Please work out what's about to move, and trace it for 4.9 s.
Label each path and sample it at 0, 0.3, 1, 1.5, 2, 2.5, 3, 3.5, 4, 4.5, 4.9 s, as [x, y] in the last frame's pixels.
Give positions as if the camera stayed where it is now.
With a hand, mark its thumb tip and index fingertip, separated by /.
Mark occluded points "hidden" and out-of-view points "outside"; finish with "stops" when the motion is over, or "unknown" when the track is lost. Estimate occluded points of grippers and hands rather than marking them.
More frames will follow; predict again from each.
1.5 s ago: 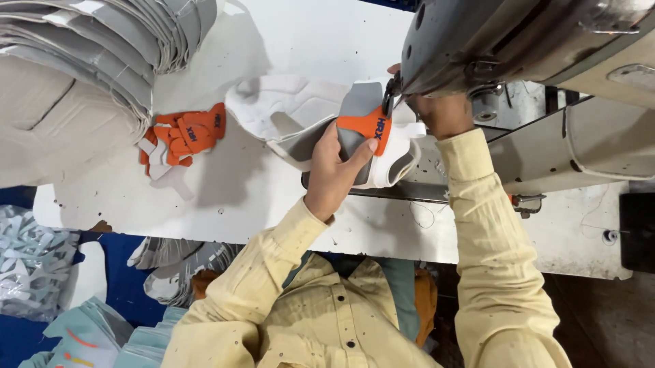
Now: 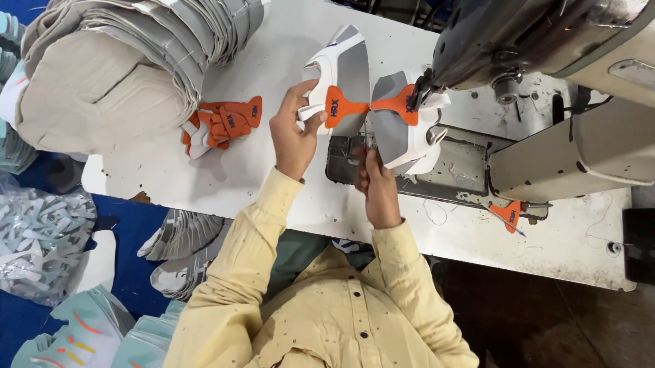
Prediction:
grey and white shoe upper with orange heel patch: [405, 123] [405, 123] [405, 123] [408, 118] [403, 115] [406, 105] [407, 105] [402, 106] [406, 124] [406, 118] [410, 115]
grey and white shoe upper with orange heel patch: [340, 84] [340, 90] [333, 16] hidden hidden hidden hidden hidden hidden hidden hidden
red thread snips: [369, 143] [369, 141] [346, 164] stops
left hand: [328, 114]/[316, 84] [327, 116]/[313, 88] [357, 100]/[344, 89] [406, 103]/[408, 100] [406, 105]/[406, 101] [409, 88]/[404, 83] [405, 91]/[395, 86] [358, 88]/[358, 74] [384, 143]/[392, 121] [390, 155]/[399, 124] [408, 161]/[408, 127]
right hand: [374, 151]/[358, 157] [373, 142]/[359, 149] [373, 183]/[371, 167] [414, 159]/[423, 137] [409, 159]/[415, 133] [428, 141]/[427, 113] [435, 132]/[433, 108] [434, 134]/[432, 109] [441, 132]/[429, 115] [443, 120]/[434, 116] [445, 110]/[436, 99]

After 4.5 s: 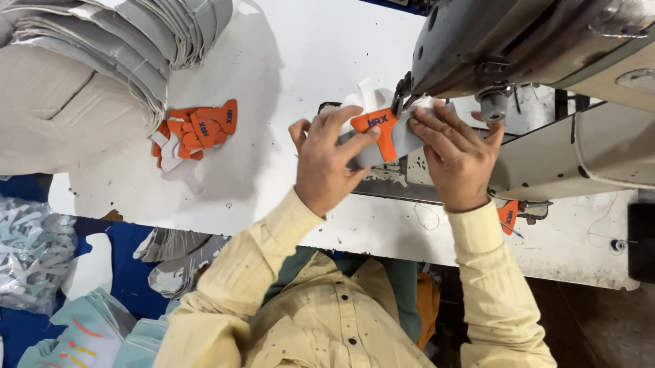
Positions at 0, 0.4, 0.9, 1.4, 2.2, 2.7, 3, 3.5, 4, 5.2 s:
grey and white shoe upper with orange heel patch: [384, 131] [388, 127] [390, 119] [391, 108] [395, 83] [397, 97] stops
plain grey and white shoe upper: hidden hidden hidden hidden hidden [86, 112] [80, 120] [190, 207] [341, 166] [348, 171]
left hand: [370, 170]/[375, 139] [389, 175]/[385, 141] [392, 166]/[391, 130] [374, 143]/[383, 114] [368, 109]/[378, 96] [184, 129]/[137, 112] [70, 156]/outside [94, 202]/[89, 191] [366, 205]/[351, 170] [370, 204]/[364, 199]
right hand: [425, 129]/[414, 126] [428, 117]/[416, 107] [440, 108]/[417, 99] [435, 112]/[423, 106] [608, 176]/outside [419, 276]/[411, 263] [338, 286]/[319, 278] [343, 252]/[333, 241] [382, 213]/[391, 193] [393, 209]/[386, 204]

